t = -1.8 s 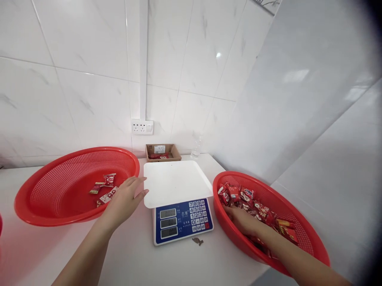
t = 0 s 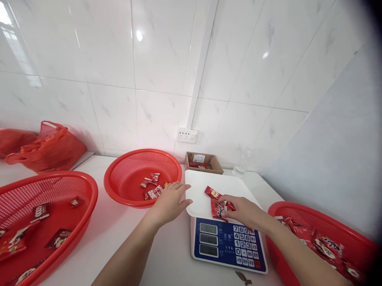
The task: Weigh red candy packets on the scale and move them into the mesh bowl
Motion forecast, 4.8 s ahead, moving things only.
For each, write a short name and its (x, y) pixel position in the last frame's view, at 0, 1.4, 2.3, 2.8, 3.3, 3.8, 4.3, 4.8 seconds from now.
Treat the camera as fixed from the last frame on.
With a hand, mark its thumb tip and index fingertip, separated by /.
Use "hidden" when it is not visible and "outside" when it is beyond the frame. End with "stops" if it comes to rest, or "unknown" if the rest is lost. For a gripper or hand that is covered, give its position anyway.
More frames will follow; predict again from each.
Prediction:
small red and gold candy packet: hidden (192, 207) (186, 202) (202, 213) (224, 198) (222, 202) stops
small red candy packet: hidden hidden hidden hidden (197, 199) (211, 214) (235, 200) (236, 200)
small dark red candy packet: hidden hidden hidden hidden hidden hidden (195, 196) (210, 223)
left hand: (192, 200)/(192, 187) (193, 188)/(199, 197) (186, 179)/(190, 190) (199, 193)/(199, 193) (208, 205)/(199, 195) (210, 224)/(211, 204) (200, 203)/(199, 186) (214, 235)/(221, 204)
right hand: (223, 209)/(217, 202) (202, 206)/(199, 188) (207, 201)/(207, 191) (210, 201)/(203, 197) (232, 199)/(237, 190) (210, 213)/(206, 208) (236, 204)/(236, 194) (213, 228)/(211, 228)

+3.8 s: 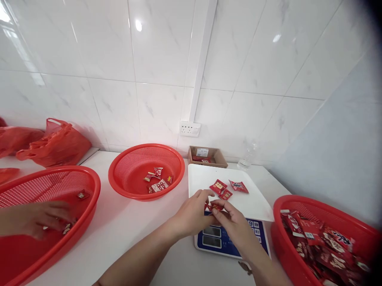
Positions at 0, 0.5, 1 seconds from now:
small red candy packet: (214, 207) (239, 193) (240, 193)
small dark red candy packet: hidden (197, 189) (213, 216)
left hand: (213, 217)/(214, 197) (203, 196)/(202, 180) (217, 227)/(224, 197)
right hand: (213, 206)/(209, 201) (240, 198)/(241, 188) (216, 220)/(214, 221)

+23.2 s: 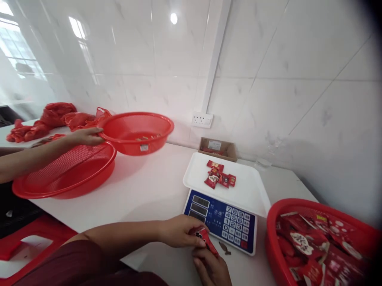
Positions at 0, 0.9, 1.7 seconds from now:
shiny red snack packet: (206, 239) (202, 247) hidden
left hand: (204, 245)/(208, 237) (205, 234)/(203, 237) unknown
right hand: (195, 260)/(191, 262) outside (327, 212)/(322, 208)

